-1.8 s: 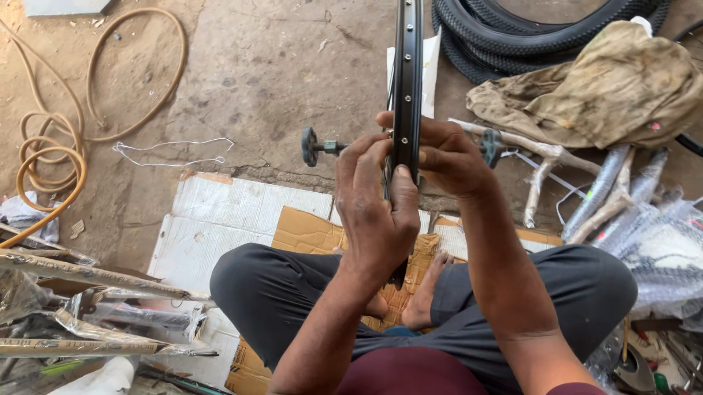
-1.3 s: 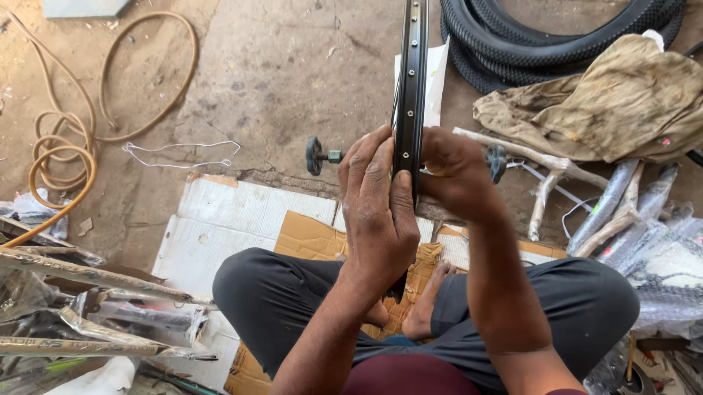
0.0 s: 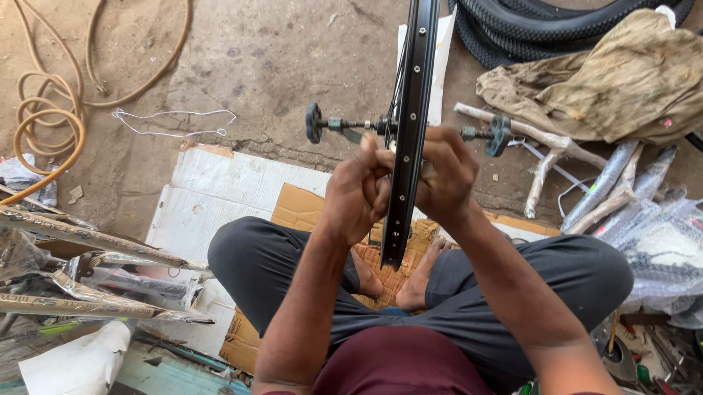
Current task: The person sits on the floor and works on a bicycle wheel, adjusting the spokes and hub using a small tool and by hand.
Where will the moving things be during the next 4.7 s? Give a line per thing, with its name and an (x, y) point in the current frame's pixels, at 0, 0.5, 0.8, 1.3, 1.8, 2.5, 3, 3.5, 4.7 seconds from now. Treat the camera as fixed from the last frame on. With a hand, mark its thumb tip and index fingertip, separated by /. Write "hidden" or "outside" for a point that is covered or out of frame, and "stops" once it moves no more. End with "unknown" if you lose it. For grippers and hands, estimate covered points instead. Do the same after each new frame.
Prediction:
black bicycle wheel: (410, 126) (414, 141) (415, 136) (410, 124) (411, 124) (408, 126) (408, 128) (385, 167) (412, 122)
small round silver spoke wrench: (392, 148) (395, 201) (398, 192) (390, 220) (384, 242) hidden hidden (429, 208) hidden
left hand: (368, 144)/(394, 168) (380, 190)/(413, 192) (386, 193)/(406, 197) (395, 232)/(384, 229) (378, 237)/(380, 239) (391, 217)/(388, 215) (396, 218)/(396, 213) (382, 215)/(379, 201) (391, 229)/(399, 232)
right hand: (397, 152)/(412, 153) (422, 222)/(428, 202) (420, 210)/(419, 205) (400, 207)/(402, 202) (404, 210)/(406, 212) (395, 239)/(398, 233) (388, 244)/(395, 243) (430, 220)/(426, 196) (396, 236)/(392, 235)

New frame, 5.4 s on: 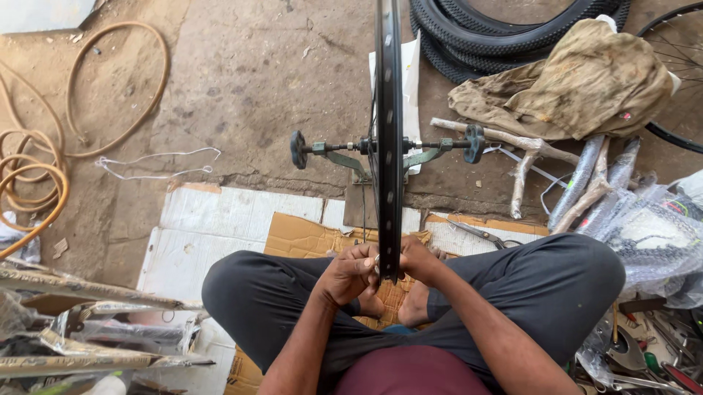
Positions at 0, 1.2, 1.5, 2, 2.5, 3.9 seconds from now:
black bicycle wheel: (388, 140) (392, 138) (394, 141) (405, 139) (407, 139) (392, 147)
small round silver spoke wrench: (377, 262) (379, 261) (380, 260) (389, 244) (389, 259) hidden
left hand: (371, 260)/(372, 264) (392, 263)/(381, 263) (392, 260)/(381, 266) (390, 263)/(385, 251) (386, 263)/(397, 248) (384, 241)/(393, 252)
right hand: (380, 261)/(386, 262) (379, 256)/(382, 257) (381, 253)/(388, 253) (381, 259)/(392, 250) (387, 254)/(384, 247) (389, 245)/(394, 241)

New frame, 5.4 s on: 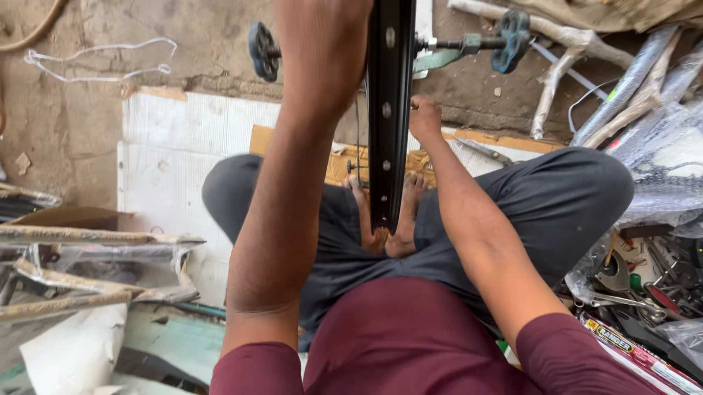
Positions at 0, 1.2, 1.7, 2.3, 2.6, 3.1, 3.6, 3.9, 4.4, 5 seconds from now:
black bicycle wheel: (390, 77) (384, 79) (390, 84) (396, 84) (391, 83) (381, 77) (377, 74) (356, 92) (371, 35) (384, 37)
small round silver spoke wrench: hidden hidden hidden hidden hidden hidden hidden (389, 145) (388, 157) (397, 165)
left hand: outside (336, 168)/(346, 178) (359, 201)/(359, 190) (371, 217)/(365, 194) (376, 221)/(369, 195) (373, 247)/(362, 232) (361, 224)/(357, 211) (347, 159)/(354, 160) (369, 167)/(369, 159) (387, 184)/(380, 173)
right hand: (398, 98)/(403, 97) (406, 95)/(400, 98) (404, 95)/(402, 103) (406, 94)/(401, 102) (404, 96)/(400, 105) (389, 95)/(403, 108) (402, 97)/(404, 95) (390, 145)/(389, 136) (374, 159)/(370, 152) (399, 164)/(390, 155)

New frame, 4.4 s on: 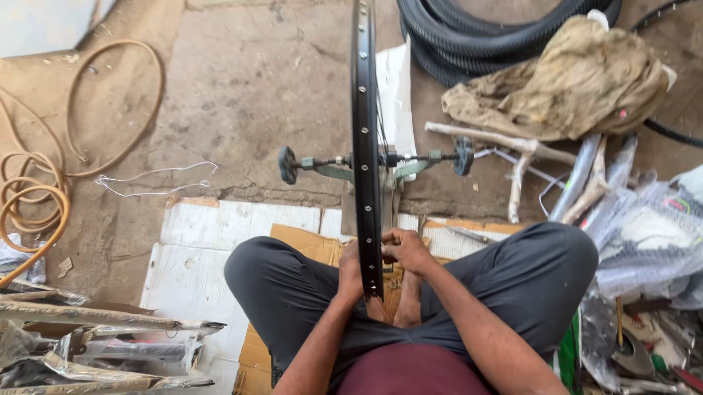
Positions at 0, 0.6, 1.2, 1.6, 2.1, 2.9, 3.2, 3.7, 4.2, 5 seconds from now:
left hand: (373, 253)/(373, 246) (390, 266)/(383, 257) (372, 198)/(362, 206) (369, 170)/(358, 175) (365, 162)/(359, 133) (369, 161)/(361, 128) (365, 176)/(347, 139) (368, 158)/(360, 137) (361, 146)/(354, 119) (362, 147)/(359, 124)
right hand: (377, 246)/(374, 240) (399, 248)/(391, 241) (377, 187)/(349, 187) (385, 186)/(358, 171) (378, 192)/(377, 184) (356, 170)/(365, 159) (349, 148)/(348, 144) (384, 168)/(388, 154) (388, 157)/(370, 149) (368, 187)/(379, 180)

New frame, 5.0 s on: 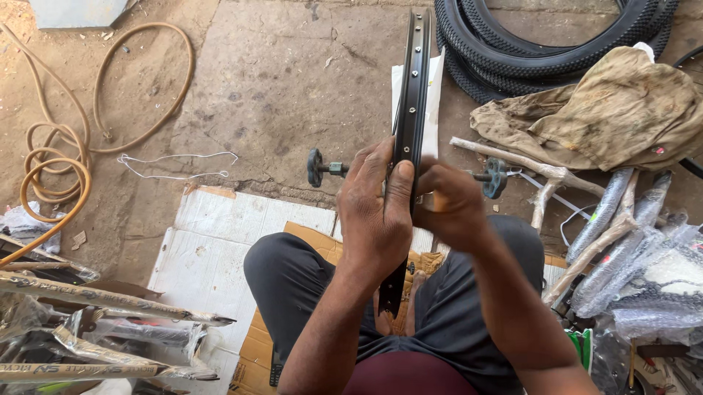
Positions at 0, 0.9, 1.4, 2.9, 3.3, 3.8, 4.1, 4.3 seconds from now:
left hand: (400, 166)/(399, 142) (396, 227)/(382, 196) (396, 203)/(402, 207) (402, 187)/(395, 162) (402, 194)/(394, 171) (399, 197)/(392, 175) (406, 96)/(396, 68) (409, 65)/(413, 38)
right hand: (398, 205)/(410, 198) (379, 170)/(396, 163) (439, 147)/(440, 141) (388, 209)/(399, 182) (413, 227)/(384, 211) (380, 205)/(407, 208) (409, 208)/(414, 195) (416, 189)/(407, 184)

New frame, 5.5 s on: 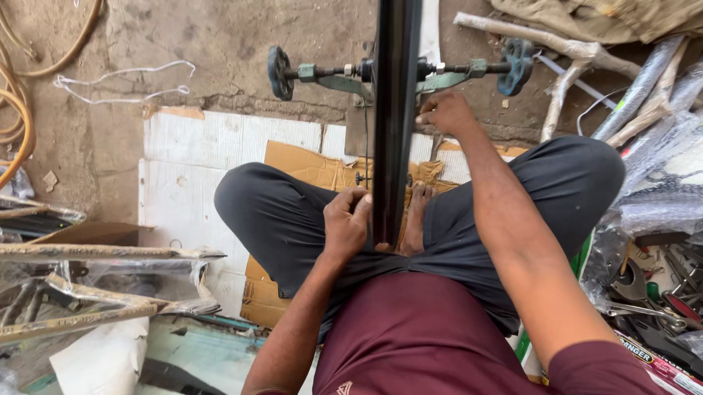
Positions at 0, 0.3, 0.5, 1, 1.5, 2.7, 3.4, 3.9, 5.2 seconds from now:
black bicycle wheel: (393, 93) (405, 97) (398, 99) (403, 98) (401, 97) (374, 100) (395, 69) (395, 68) (394, 81)
left hand: (369, 194)/(368, 194) (362, 213)/(361, 210) (365, 222)/(364, 213) (377, 233)/(379, 218) (388, 241)/(385, 233) (372, 217)/(379, 219) (391, 105)/(374, 48) (390, 110)/(370, 50) (383, 145)/(376, 86)
right hand: (420, 119)/(423, 114) (415, 105)/(420, 106) (416, 100)/(414, 101) (410, 94)/(420, 118) (405, 91)/(418, 119) (426, 162)/(434, 151) (423, 84)/(406, 64) (385, 97)/(397, 71) (372, 107)/(401, 107)

